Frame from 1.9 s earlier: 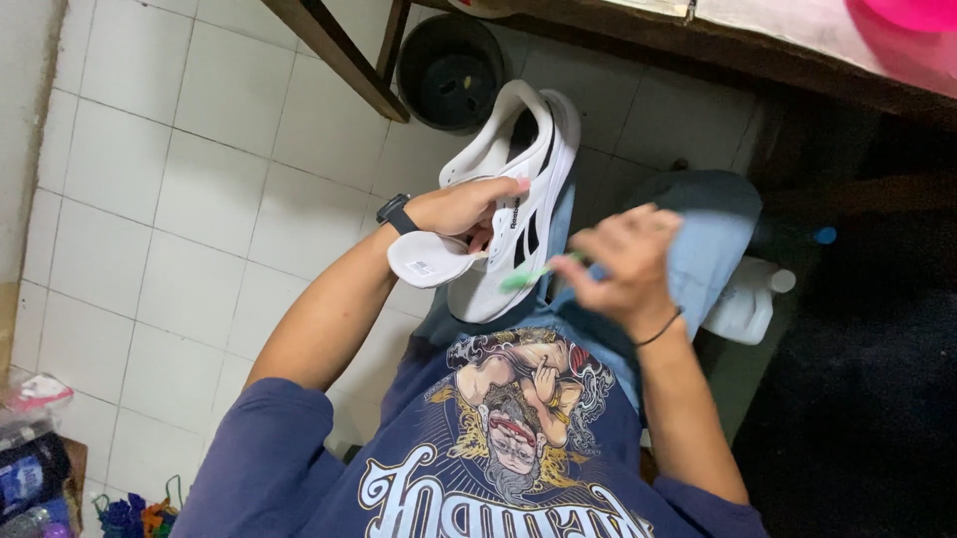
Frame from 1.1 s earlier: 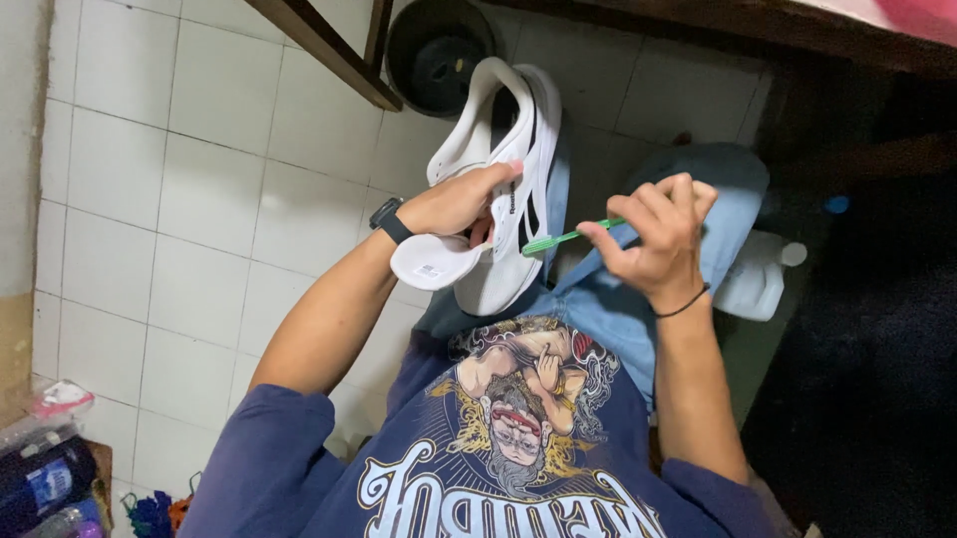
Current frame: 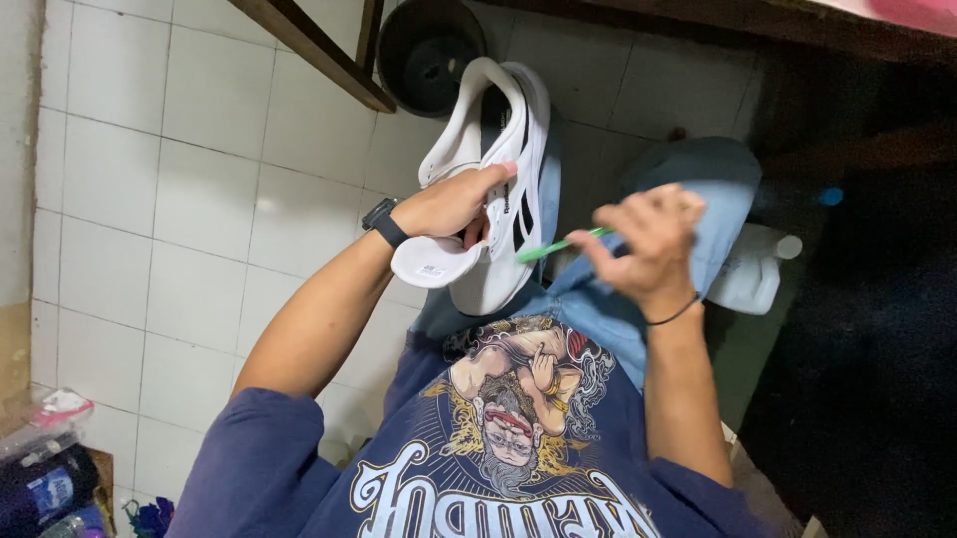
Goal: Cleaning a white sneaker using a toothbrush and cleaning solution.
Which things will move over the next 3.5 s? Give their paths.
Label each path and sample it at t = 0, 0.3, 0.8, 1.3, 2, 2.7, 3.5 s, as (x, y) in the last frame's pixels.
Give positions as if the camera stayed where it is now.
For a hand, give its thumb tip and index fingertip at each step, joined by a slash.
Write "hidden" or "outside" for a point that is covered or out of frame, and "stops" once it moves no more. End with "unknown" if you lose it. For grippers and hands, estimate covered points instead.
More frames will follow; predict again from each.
white sneaker with black stripes: (498, 191) (501, 191) (501, 194) (498, 192) (490, 184) (479, 183) (485, 190)
green toothbrush: (586, 236) (592, 232) (568, 253) (547, 273) (578, 240) (520, 288) (554, 232)
left hand: (511, 174)/(493, 229) (514, 176)/(495, 231) (520, 172)/(498, 230) (514, 178)/(498, 233) (496, 163)/(494, 208) (476, 152)/(481, 219) (478, 159)/(480, 220)
right hand: (559, 236)/(586, 232) (564, 237)/(592, 230) (543, 252)/(571, 245) (536, 264)/(562, 257) (558, 246)/(583, 240) (523, 276)/(547, 270) (544, 228)/(573, 222)

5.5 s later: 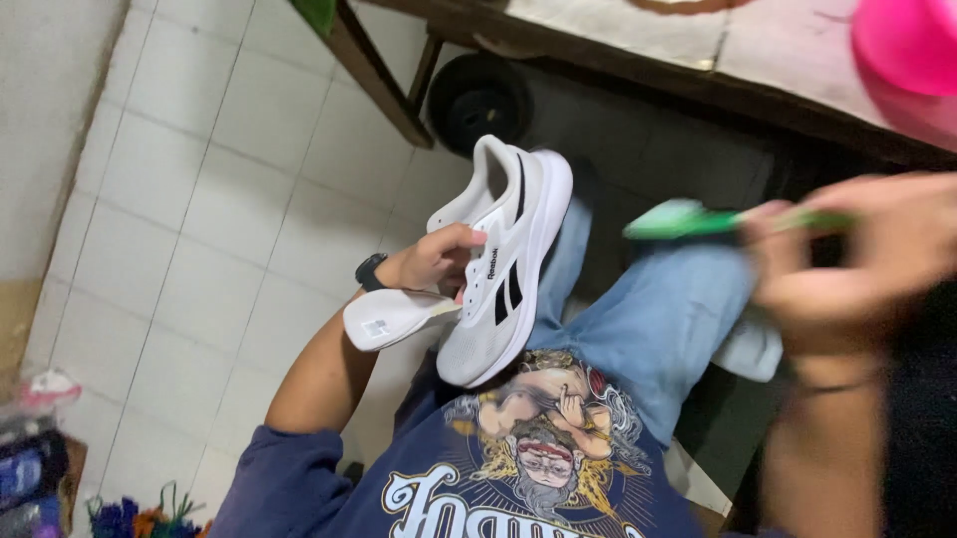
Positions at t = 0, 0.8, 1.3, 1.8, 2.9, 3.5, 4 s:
white sneaker with black stripes: (501, 266) (501, 271) (501, 272) (505, 264) (521, 241) stops
green toothbrush: hidden (544, 260) (547, 253) (576, 242) (589, 224) (568, 239) (591, 216)
left hand: (482, 252)/(506, 260) (479, 266)/(502, 259) (480, 263)/(504, 261) (489, 239)/(484, 289) (505, 240)/(532, 241) (515, 235)/(534, 256) (527, 212)/(525, 272)

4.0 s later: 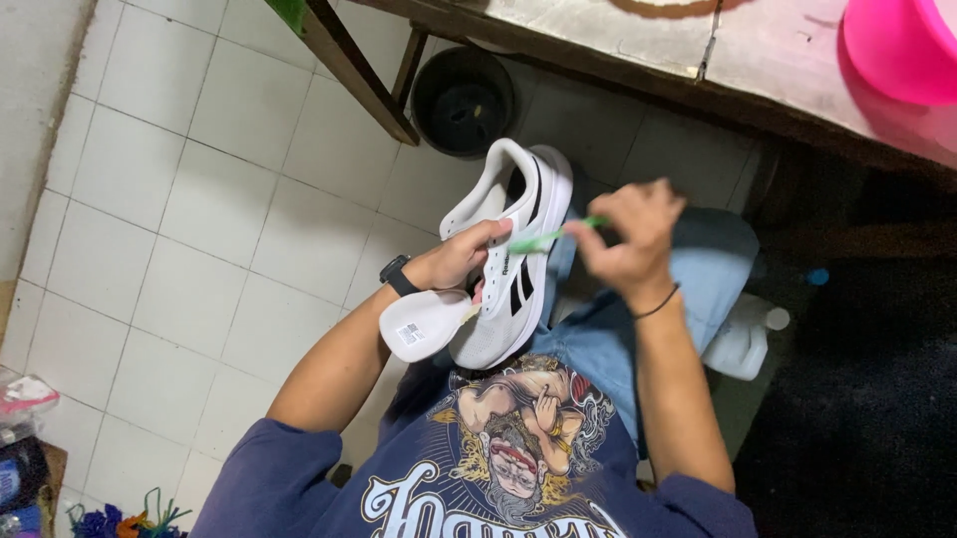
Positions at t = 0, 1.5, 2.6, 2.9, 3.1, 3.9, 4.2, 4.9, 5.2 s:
green toothbrush: (574, 227) (558, 227) (577, 215) (580, 206) (562, 219) (569, 214) (563, 214) (603, 187) (601, 185)
left hand: (509, 225)/(509, 284) (493, 227)/(515, 228) (499, 226)/(504, 269) (504, 215)/(502, 282) (506, 216)/(502, 277) (495, 218)/(497, 276) (492, 217)/(500, 269) (502, 212)/(498, 282) (503, 210)/(500, 278)
right hand: (557, 232)/(587, 222) (554, 213)/(573, 202) (570, 203)/(591, 194) (572, 202)/(592, 196) (565, 208)/(580, 194) (573, 198)/(589, 193) (566, 201)/(582, 188) (584, 187)/(604, 179) (584, 187)/(603, 177)

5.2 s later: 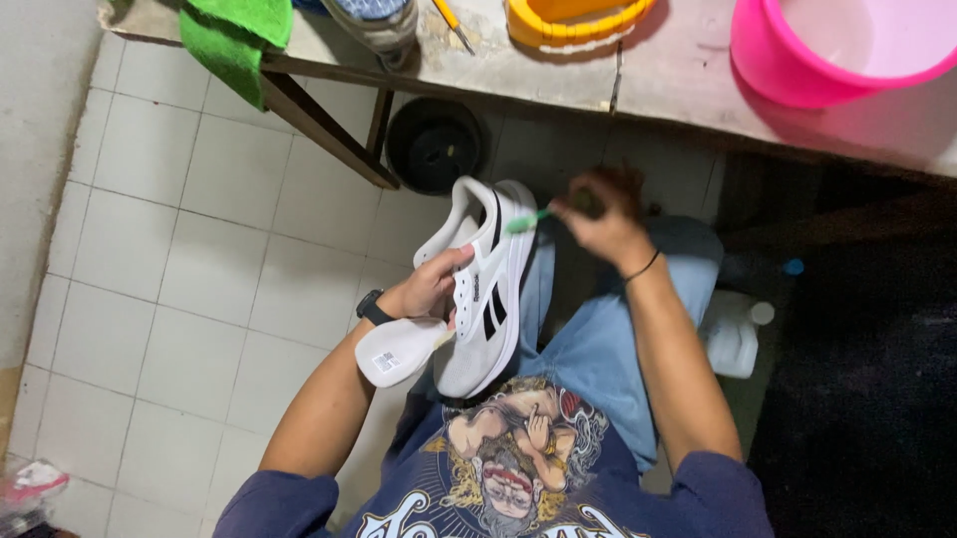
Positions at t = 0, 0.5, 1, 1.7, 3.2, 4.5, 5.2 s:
green toothbrush: (561, 206) (566, 205) (534, 258) (538, 261) (534, 298) (550, 297) outside
left hand: (471, 241)/(477, 305) (471, 244)/(474, 305) (478, 249)/(478, 316) (481, 251)/(479, 313) (479, 256)/(478, 323) (485, 258)/(477, 327) (489, 264)/(481, 325)
right hand: (545, 210)/(562, 198) (550, 204)/(568, 198) (525, 256)/(548, 245) (521, 266)/(543, 249) (521, 292)/(549, 279) (530, 301)/(558, 292) outside

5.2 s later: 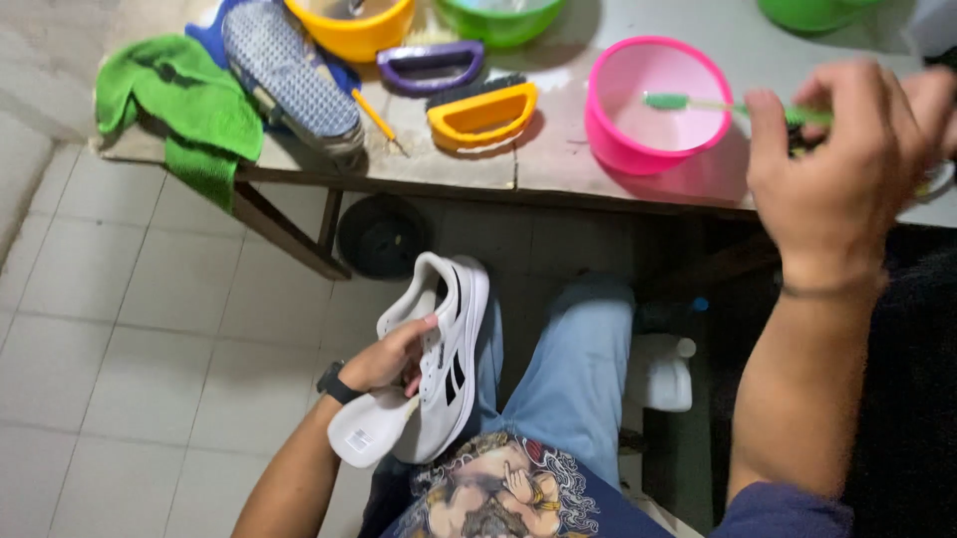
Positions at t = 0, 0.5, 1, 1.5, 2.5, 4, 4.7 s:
white sneaker with black stripes: (438, 359) (427, 360) (417, 356) (421, 354) (426, 349) (422, 358) (425, 350)
green toothbrush: (755, 109) (763, 80) (661, 213) (465, 318) (458, 333) (472, 293) (479, 298)
left hand: (436, 319)/(435, 377) (434, 327)/(429, 356) (395, 335)/(436, 310) (393, 341)/(430, 340) (413, 335)/(431, 358) (415, 323)/(431, 315) (418, 320)/(450, 298)
right hand: (748, 97)/(794, 112) (749, 71)/(805, 73) (616, 221)/(637, 246) (461, 300)/(481, 299) (454, 322)/(479, 313) (460, 291)/(480, 286) (466, 303)/(488, 296)

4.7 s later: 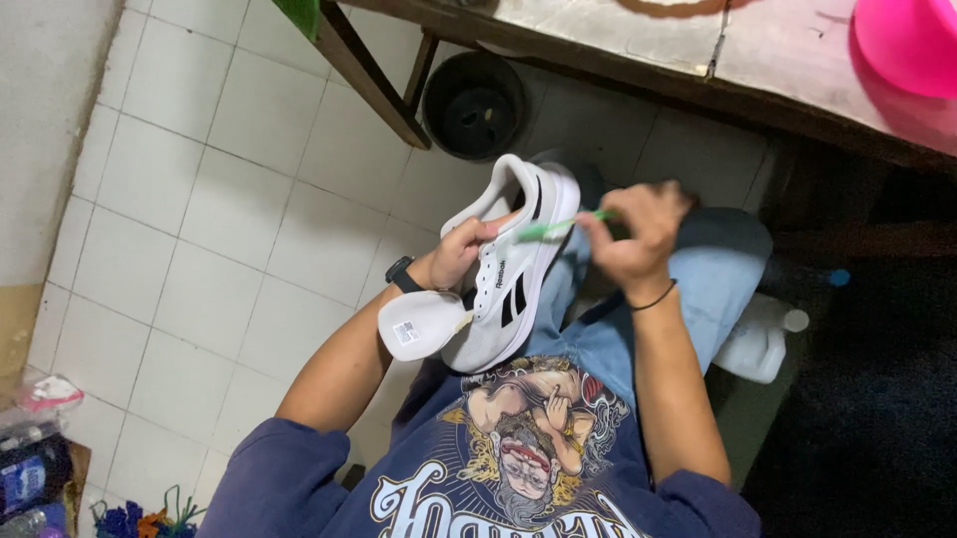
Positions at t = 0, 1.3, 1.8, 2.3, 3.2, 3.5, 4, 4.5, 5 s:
white sneaker with black stripes: (505, 265) (508, 269) (492, 266) (500, 257) (503, 257) (503, 254) (508, 255) (513, 261) (525, 273)
green toothbrush: (583, 221) (571, 235) (566, 242) (585, 241) (619, 216) (595, 230) (610, 217) (624, 217) (622, 229)
left hand: (506, 230)/(547, 212) (505, 202)/(562, 205) (481, 180)/(557, 213) (534, 199)/(538, 218) (541, 184)/(541, 208) (539, 185)/(542, 207) (540, 182)/(545, 217) (551, 171)/(546, 212) (557, 180)/(551, 229)
right hand: (567, 224)/(595, 221) (569, 224)/(592, 225) (571, 225)/(595, 227) (593, 223)/(616, 229) (597, 216)/(622, 216) (585, 221)/(617, 220) (593, 214)/(619, 218) (611, 216)/(635, 224) (607, 227)/(632, 231)

